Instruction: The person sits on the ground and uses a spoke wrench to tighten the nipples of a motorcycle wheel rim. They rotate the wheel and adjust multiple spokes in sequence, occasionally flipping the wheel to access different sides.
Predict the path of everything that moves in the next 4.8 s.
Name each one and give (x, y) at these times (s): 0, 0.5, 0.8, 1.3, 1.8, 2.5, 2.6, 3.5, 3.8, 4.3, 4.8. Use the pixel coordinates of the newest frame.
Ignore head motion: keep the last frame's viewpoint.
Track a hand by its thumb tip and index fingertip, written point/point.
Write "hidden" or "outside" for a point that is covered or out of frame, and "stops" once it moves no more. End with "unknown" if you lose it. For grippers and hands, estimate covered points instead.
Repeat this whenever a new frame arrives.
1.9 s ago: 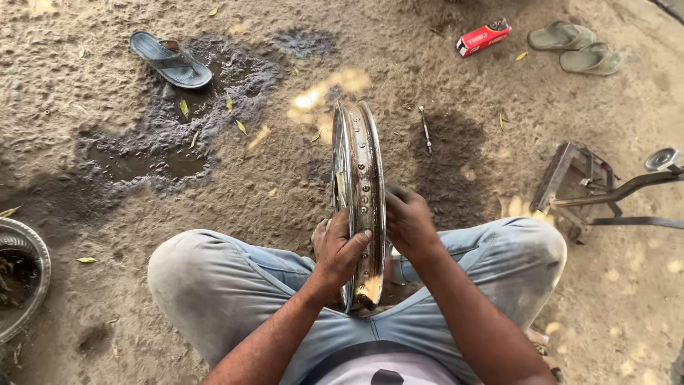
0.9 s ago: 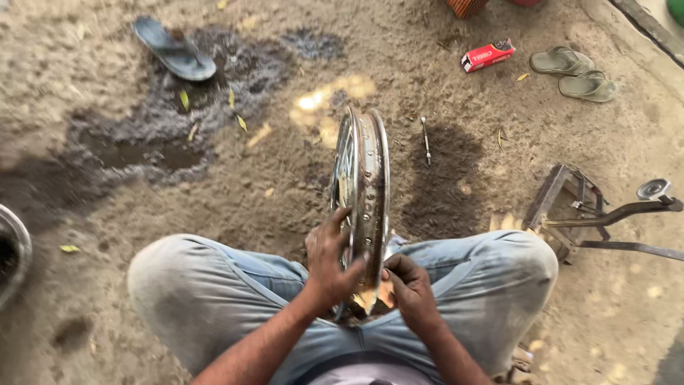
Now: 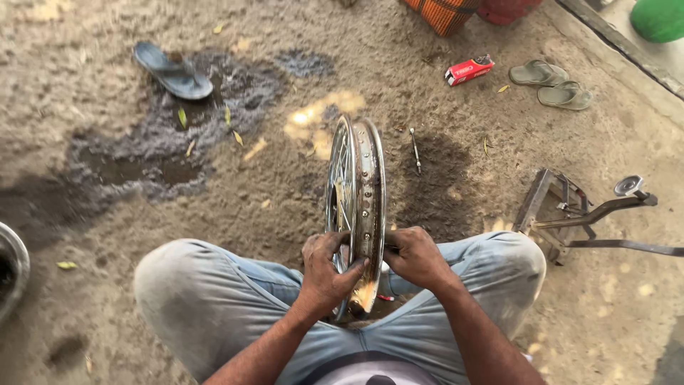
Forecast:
small metal spoke wrench: (389, 248) hidden hidden hidden hidden (391, 239) (390, 235) (392, 225) hidden hidden hidden
left hand: (366, 263)/(352, 238) (365, 265)/(353, 247) (364, 265)/(354, 247) (366, 264)/(357, 248) (363, 264)/(353, 247) (365, 265)/(353, 238) (366, 266)/(355, 241) (367, 264)/(362, 251) (365, 266)/(357, 250) (362, 282)/(363, 257) (359, 281)/(356, 255)
right hand: (383, 251)/(376, 242) (379, 266)/(373, 256) (393, 252)/(391, 246) (385, 265)/(381, 255) (381, 265)/(377, 255) (397, 240)/(397, 235) (397, 237)/(397, 231) (396, 233)/(395, 223) (379, 272)/(368, 260) (382, 265)/(374, 250) (386, 278)/(374, 262)

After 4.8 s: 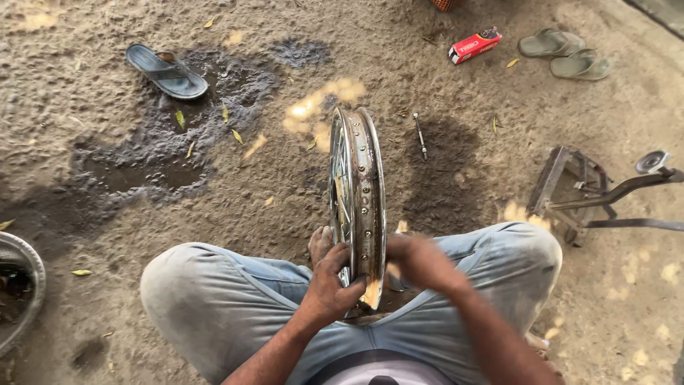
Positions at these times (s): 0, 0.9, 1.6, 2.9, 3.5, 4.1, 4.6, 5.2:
chrome spoked motorcycle wheel: (358, 209) (357, 210) (358, 210) (347, 212) (342, 214) (338, 210) stops
left hand: (363, 278)/(359, 252) (363, 280)/(363, 256) (366, 281)/(368, 257) (351, 233)/(358, 231) (343, 235)/(347, 235) (341, 238)/(347, 237) (342, 239)/(347, 233) (341, 245)/(346, 237)
right hand: (392, 272)/(379, 257) (382, 270)/(371, 260) (398, 271)/(393, 260) (368, 189)/(366, 193) (366, 212)/(359, 213) (371, 244)/(369, 248) (368, 234)/(367, 243) (365, 249)/(368, 256)

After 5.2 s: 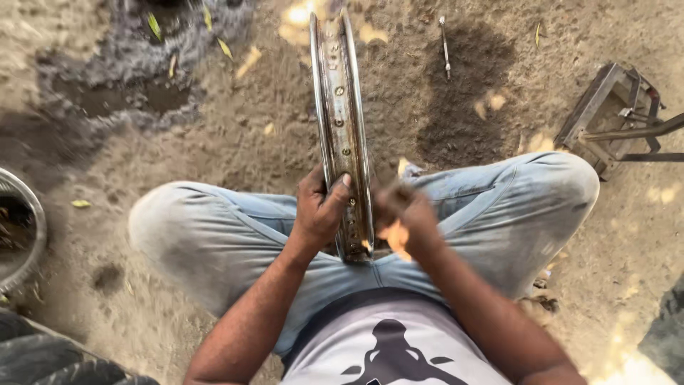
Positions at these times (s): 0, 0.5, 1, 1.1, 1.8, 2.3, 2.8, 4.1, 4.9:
chrome spoked motorcycle wheel: (343, 137) (359, 131) (359, 138) (354, 137) (347, 140) (350, 140) (349, 137) (363, 134) (360, 131)
small metal spoke wrench: hidden (394, 183) hidden hidden hidden (383, 212) hidden hidden hidden
left hand: (349, 180)/(353, 170) (369, 200)/(367, 175) (365, 192)/(365, 167) (360, 192)/(356, 164) (353, 182)/(356, 169) (357, 182)/(357, 168) (358, 182)/(356, 161) (380, 202)/(370, 185) (380, 199)/(369, 178)
right hand: (375, 184)/(378, 191) (403, 186)/(402, 185) (382, 127)/(379, 133) (389, 146)/(389, 159) (385, 208)/(382, 200) (393, 202)/(395, 205) (398, 193)/(390, 200) (419, 171)/(413, 157) (404, 180)/(398, 170)

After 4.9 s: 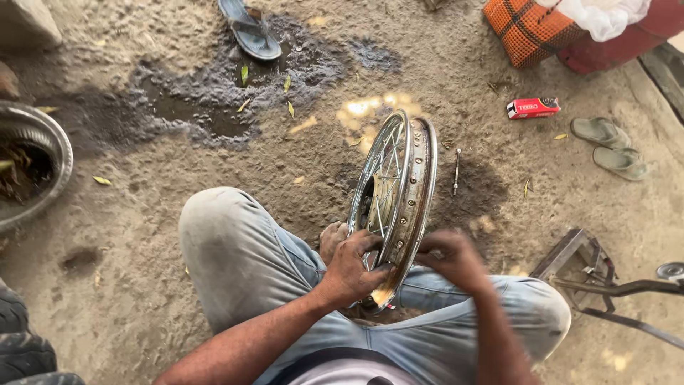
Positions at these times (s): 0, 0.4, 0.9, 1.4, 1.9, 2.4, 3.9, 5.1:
left hand: (391, 269)/(387, 249) (392, 268)/(385, 244) (391, 270)/(386, 250) (389, 271)/(383, 252) (392, 270)/(385, 250) (394, 271)/(387, 244) (388, 282)/(386, 256) (390, 283)/(397, 261)
right hand: (410, 262)/(408, 252) (401, 265)/(400, 247) (401, 273)/(395, 261) (396, 279)/(395, 270) (399, 276)/(392, 261) (419, 258)/(420, 249) (422, 267)/(422, 261) (406, 288)/(399, 270)

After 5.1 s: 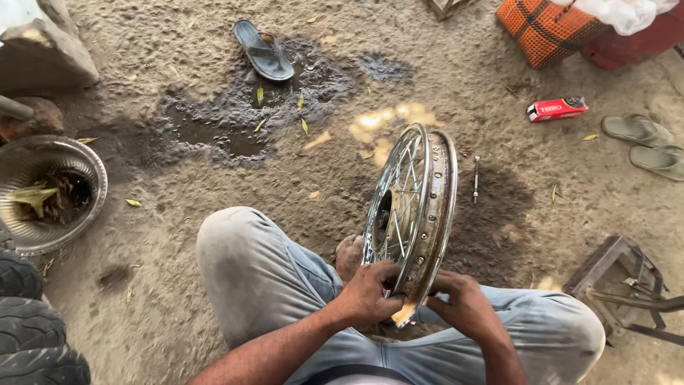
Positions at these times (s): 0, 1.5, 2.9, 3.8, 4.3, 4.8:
left hand: (400, 299)/(408, 276) (408, 299)/(410, 272) (406, 298)/(404, 275) (419, 280)/(407, 263) (412, 253)/(403, 254) (419, 258)/(411, 252)
right hand: (421, 304)/(414, 285) (442, 294)/(443, 281) (414, 300)/(409, 280) (430, 277)/(430, 276) (440, 261)/(438, 275) (441, 247)/(431, 246)

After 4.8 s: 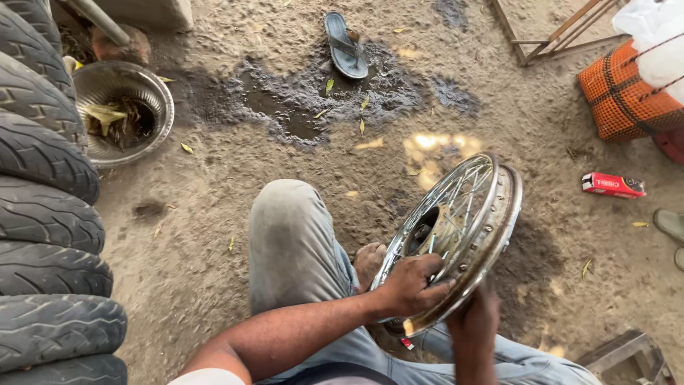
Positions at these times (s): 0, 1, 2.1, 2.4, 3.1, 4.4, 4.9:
chrome spoked motorcycle wheel: (448, 242) (452, 246) (444, 245) (440, 244) (444, 249) (434, 244) (435, 243)
small metal spoke wrench: hidden hidden hidden hidden (460, 294) (431, 307) hidden
left hand: (451, 285)/(442, 277) (452, 287)/(439, 280) (446, 270)/(442, 266) (435, 276)/(427, 249) (430, 292)/(439, 268) (422, 274)/(426, 255) (426, 273)/(431, 251)
right hand: (469, 282)/(458, 279) (474, 271)/(470, 273) (443, 307)/(435, 305) (447, 289)/(441, 290) (471, 273)/(464, 283) (437, 313)/(443, 314) (464, 283)/(457, 290)

